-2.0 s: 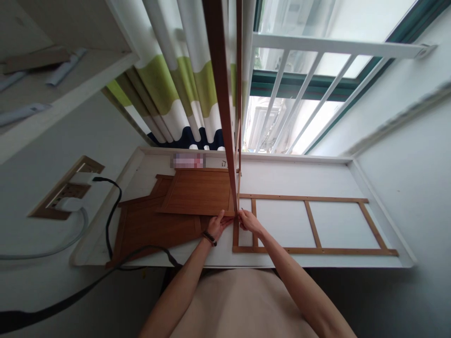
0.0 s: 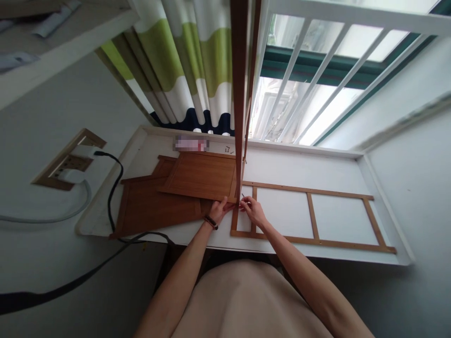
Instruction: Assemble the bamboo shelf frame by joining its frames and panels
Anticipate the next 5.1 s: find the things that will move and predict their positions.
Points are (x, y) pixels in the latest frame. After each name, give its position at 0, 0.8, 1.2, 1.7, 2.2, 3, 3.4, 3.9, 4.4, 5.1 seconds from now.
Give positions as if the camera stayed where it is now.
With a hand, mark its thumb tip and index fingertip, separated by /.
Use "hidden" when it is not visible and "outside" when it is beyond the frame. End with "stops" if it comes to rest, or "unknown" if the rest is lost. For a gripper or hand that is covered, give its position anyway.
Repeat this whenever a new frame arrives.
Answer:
ladder-shaped bamboo side frame: (240, 99) (251, 107) (247, 133) (246, 140) (247, 138) (238, 130) (237, 131) (247, 128) stops
left hand: (228, 197)/(233, 200) (227, 196)/(233, 199) (227, 197)/(234, 200) (229, 198)/(234, 200) (230, 198)/(235, 199) (231, 198)/(234, 199) (232, 197)/(234, 200) (227, 204)/(231, 191) (231, 197)/(237, 187) (228, 194)/(235, 183)

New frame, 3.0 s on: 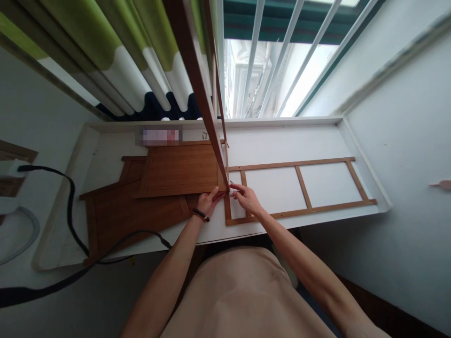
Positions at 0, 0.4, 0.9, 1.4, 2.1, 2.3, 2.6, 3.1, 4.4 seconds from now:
ladder-shaped bamboo side frame: (203, 99) (201, 100) (213, 93) (213, 93) (213, 93) (213, 93) (213, 93) (213, 93) (181, 90)
left hand: (219, 188)/(222, 188) (220, 187)/(222, 189) (216, 195)/(217, 181) (219, 187)/(223, 175) (215, 185)/(220, 171) (217, 182)/(222, 170) (217, 184)/(223, 172) (217, 185)/(223, 171) (218, 199)/(219, 201)

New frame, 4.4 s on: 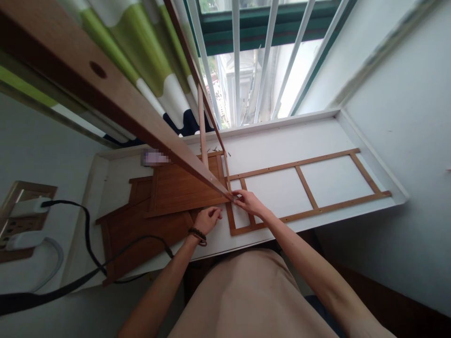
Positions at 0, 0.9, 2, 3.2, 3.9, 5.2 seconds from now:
ladder-shaped bamboo side frame: (159, 127) (167, 124) (163, 131) (192, 109) (192, 109) (164, 118)
left hand: (221, 211)/(222, 212) (229, 200)/(226, 203) (233, 201)/(223, 186) (223, 195)/(227, 181) (225, 195)/(228, 181) (229, 196)/(235, 191)

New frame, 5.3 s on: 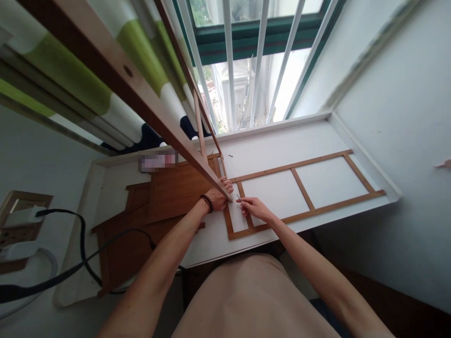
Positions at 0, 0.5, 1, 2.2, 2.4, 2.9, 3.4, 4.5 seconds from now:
ladder-shaped bamboo side frame: (166, 127) (176, 136) (207, 161) (213, 164) (206, 159) (204, 166) (214, 168) (219, 164)
bamboo shelf panel: (180, 190) (180, 194) (191, 180) (191, 181) (186, 194) (187, 196) (191, 183) (192, 185)
right hand: (241, 203)/(235, 202) (245, 201)/(242, 202) (242, 197)/(240, 198) (237, 192)/(239, 194) (243, 191)/(237, 194) (238, 189)/(236, 199) (244, 193)/(241, 196) (243, 194)/(239, 195)

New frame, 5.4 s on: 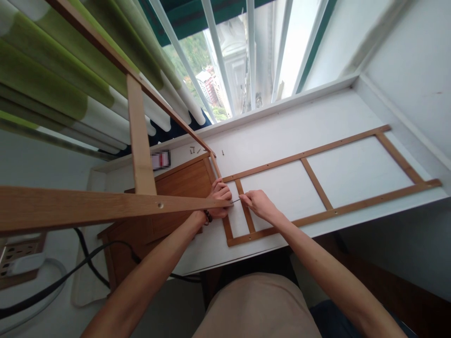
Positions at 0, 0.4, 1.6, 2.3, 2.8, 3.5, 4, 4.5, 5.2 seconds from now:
ladder-shaped bamboo side frame: (141, 194) (142, 192) (147, 185) (149, 189) (149, 189) stops
bamboo shelf panel: (182, 189) (183, 188) (177, 208) stops
right hand: (240, 196)/(245, 206) (241, 198)/(241, 203) (238, 191)/(236, 196) (241, 193)/(236, 198) (241, 195)/(238, 196) (238, 197)/(240, 195) (236, 194)/(239, 196) (242, 197)/(234, 199) (240, 193)/(237, 202)

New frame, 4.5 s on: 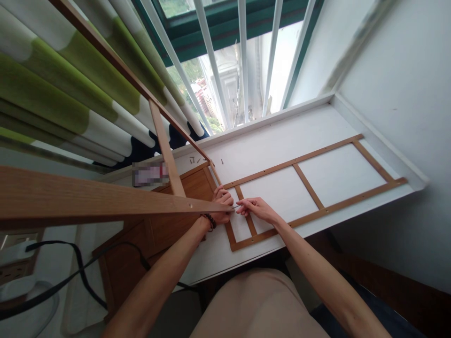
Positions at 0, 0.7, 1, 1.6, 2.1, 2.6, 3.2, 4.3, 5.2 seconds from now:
ladder-shaped bamboo side frame: (151, 200) (152, 202) (152, 203) (151, 196) (137, 152) (131, 176) (124, 184) (114, 173) (123, 175)
bamboo shelf panel: (180, 219) (180, 219) (181, 219) (180, 218) (172, 213) (170, 221) (169, 218) stops
left hand: (228, 209)/(231, 210) (228, 209)/(231, 210) (228, 209)/(231, 210) (228, 209)/(232, 210) (228, 211)/(235, 202) (216, 223)/(216, 228) (218, 216)/(220, 217) (222, 214)/(220, 215) (222, 214)/(222, 215)
right hand: (243, 201)/(236, 204) (241, 198)/(238, 207) (242, 199)/(241, 200) (243, 201)/(244, 201) (243, 205)/(242, 203) (240, 211)/(241, 209) (237, 208)/(240, 211) (238, 207)/(238, 208) (237, 204)/(236, 208)

